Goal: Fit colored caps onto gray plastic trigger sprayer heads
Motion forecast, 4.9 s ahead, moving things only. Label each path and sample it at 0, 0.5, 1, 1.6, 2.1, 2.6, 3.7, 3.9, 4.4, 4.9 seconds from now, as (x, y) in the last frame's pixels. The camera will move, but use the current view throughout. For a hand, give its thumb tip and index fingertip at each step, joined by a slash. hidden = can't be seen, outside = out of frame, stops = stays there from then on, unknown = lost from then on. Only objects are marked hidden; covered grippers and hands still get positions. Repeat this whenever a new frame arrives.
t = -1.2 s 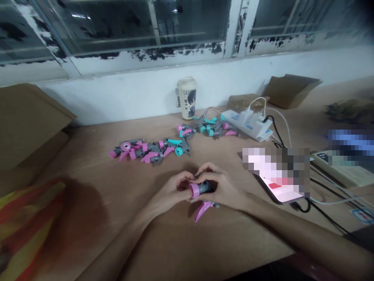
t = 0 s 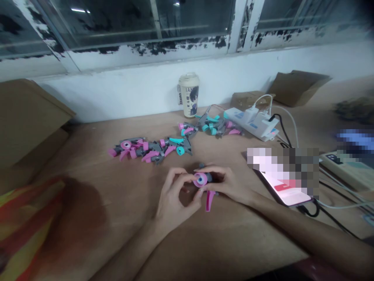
gray sprayer head with pink cap and trigger: (206, 186) (208, 186) (208, 178) (206, 183) (205, 183) (205, 182) (209, 192) stops
small white washer: (200, 180) (201, 180) (203, 168) (201, 173) (201, 174) (202, 172) hidden hidden hidden hidden
pile of pink and gray sprayer heads: (150, 149) (150, 149) (148, 149) (128, 155) (134, 156) (141, 157) (136, 155) stops
left hand: (197, 191)/(198, 184) (199, 191)/(203, 178) (185, 158)/(182, 147) (165, 151)/(159, 143) unknown
right hand: (202, 191)/(196, 175) (203, 189)/(200, 176) (202, 180)/(201, 169) (202, 184)/(200, 173) (202, 183)/(199, 173) (202, 182)/(200, 172) (202, 200)/(194, 184) (201, 202)/(195, 186) stops

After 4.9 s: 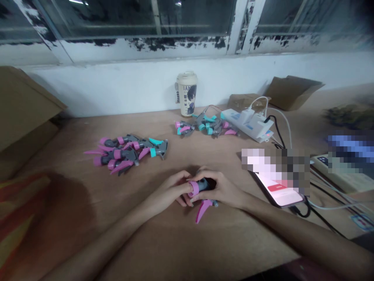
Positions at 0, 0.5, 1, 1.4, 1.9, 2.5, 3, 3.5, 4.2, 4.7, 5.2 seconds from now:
gray sprayer head with pink cap and trigger: (202, 193) (202, 188) (202, 186) (204, 186) (204, 184) (203, 185) (203, 185) (203, 185) (205, 188) (205, 179) (200, 186)
small white washer: hidden hidden (197, 180) (197, 180) (197, 180) (196, 180) (196, 180) (196, 180) (192, 177) (190, 175) (194, 178)
left hand: (195, 186)/(194, 184) (194, 183)/(193, 181) (192, 189)/(199, 181) (191, 192)/(199, 179) (195, 192)/(199, 179) (192, 190)/(198, 180) (193, 183)/(197, 179) (191, 180)/(194, 178) (194, 184)/(195, 185) (185, 176)/(186, 178) (189, 183)/(194, 183)
right hand: (194, 201)/(191, 186) (196, 196)/(192, 179) (199, 192)/(190, 175) (199, 191)/(194, 176) (199, 190)/(195, 177) (198, 192)/(195, 178) (198, 192)/(194, 178) (198, 192)/(194, 177) (198, 196)/(194, 182) (199, 185)/(196, 173) (196, 187)/(196, 176)

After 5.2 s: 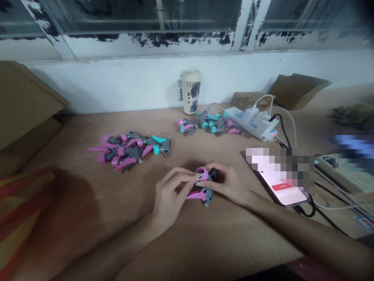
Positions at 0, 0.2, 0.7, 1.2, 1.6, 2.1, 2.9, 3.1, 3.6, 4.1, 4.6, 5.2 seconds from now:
gray sprayer head with pink cap and trigger: (205, 183) (206, 182) (206, 186) (206, 189) (209, 192) (211, 189) (209, 184) (180, 163) (127, 140) (138, 135) stops
gray sprayer head with pink cap and trigger: (186, 126) (186, 126) (186, 126) (186, 126) (186, 126) (186, 126) (186, 126) (186, 126) (186, 126) (186, 126) (193, 145) (206, 180)
small white washer: (199, 176) (201, 174) (201, 176) (201, 182) hidden hidden (205, 183) (187, 170) (158, 148) (137, 132) stops
left hand: (193, 180)/(199, 180) (195, 182)/(203, 180) (198, 180)/(200, 179) (202, 187)/(202, 183) (202, 189)/(204, 190) (204, 187)/(206, 187) (209, 194)/(206, 187) (178, 155)/(175, 140) (123, 133)/(122, 142) (165, 126)/(167, 122) unknown
right hand: (200, 185)/(200, 174) (201, 184)/(201, 173) (203, 191)/(202, 178) (203, 197)/(203, 181) (204, 200)/(203, 184) (205, 198)/(204, 181) (206, 194)/(204, 176) (203, 187)/(209, 155) (203, 177)/(204, 167) (203, 174)/(203, 169) (203, 172)/(203, 168) (205, 179)/(201, 167)

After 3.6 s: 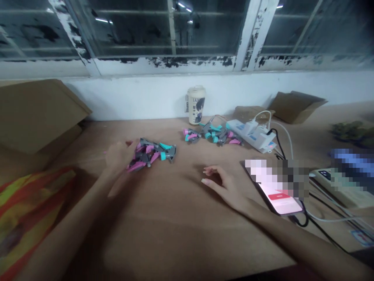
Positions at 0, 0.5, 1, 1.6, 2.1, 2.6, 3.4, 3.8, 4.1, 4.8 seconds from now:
gray sprayer head with pink cap and trigger: (139, 146) (149, 141) stops
gray sprayer head with pink cap and trigger: (191, 135) (191, 135) (197, 152) (208, 184) (207, 180) (206, 184) (205, 183) (205, 185) (205, 185) (203, 188)
small white washer: (167, 155) (148, 139) stops
left hand: (138, 139)/(136, 147) (173, 135)/(174, 132) unknown
right hand: (205, 182)/(206, 173) (205, 179)/(205, 175) (205, 177)/(205, 174) (207, 184)/(203, 173) (207, 177)/(207, 167) (206, 183)/(208, 174) (205, 182)/(207, 174) (206, 187)/(208, 177) (206, 187)/(208, 177) (204, 191)/(207, 182)

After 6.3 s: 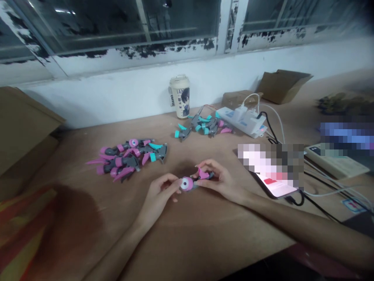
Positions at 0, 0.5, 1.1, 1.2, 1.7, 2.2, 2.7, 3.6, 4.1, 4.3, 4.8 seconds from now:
gray sprayer head with pink cap and trigger: (198, 179) (198, 179) (198, 180) (198, 180) (197, 181) (197, 181) (198, 187) (141, 153) (144, 156) stops
gray sprayer head with teal cap and trigger: (182, 132) (182, 132) (182, 132) (182, 132) (182, 132) (182, 132) (182, 132) (182, 132) (181, 133) (183, 132) (187, 163)
left hand: (183, 180)/(183, 188) (184, 185)/(184, 185) (184, 187)/(184, 187) (185, 188)/(184, 188) (184, 189)/(187, 188) (182, 187)/(184, 189) (186, 189)/(189, 191) (176, 184)/(176, 192) (179, 186)/(178, 192) (178, 186)/(178, 190) (172, 178)/(173, 170)
right hand: (198, 184)/(199, 169) (197, 184)/(198, 171) (198, 184)/(198, 176) (197, 184)/(198, 177) (199, 185)/(197, 178) (198, 184)/(197, 177) (196, 194)/(194, 180) (136, 153)/(132, 153) (171, 136)/(175, 127) (173, 140)/(177, 131) (182, 177)/(179, 167)

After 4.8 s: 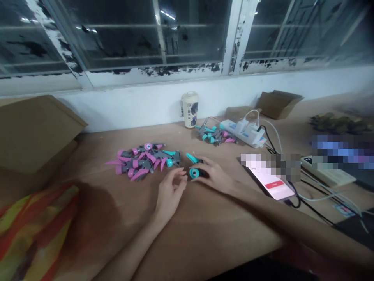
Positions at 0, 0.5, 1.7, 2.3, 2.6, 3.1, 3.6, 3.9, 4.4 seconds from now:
gray sprayer head with teal cap and trigger: (196, 167) (195, 180) (200, 177) (199, 175) (198, 176) (200, 174) (201, 173) (199, 177) (199, 179)
small white washer: (194, 173) hidden hidden (198, 181) (190, 217) (188, 226) (194, 201) (194, 179) (198, 183)
left hand: (186, 178)/(185, 172) (195, 188)/(192, 181) (190, 186)/(193, 187) (194, 181)/(194, 185) (191, 179)/(190, 182) (190, 233)/(190, 211) (194, 204)/(193, 207) (193, 180)/(192, 180) (195, 184)/(194, 183)
right hand: (193, 178)/(190, 170) (195, 195)/(190, 183) (198, 185)/(195, 179) (198, 188)/(196, 176) (196, 190)/(196, 178) (198, 187)/(198, 176) (198, 186)/(198, 175) (198, 191)/(197, 179) (197, 192)/(196, 180)

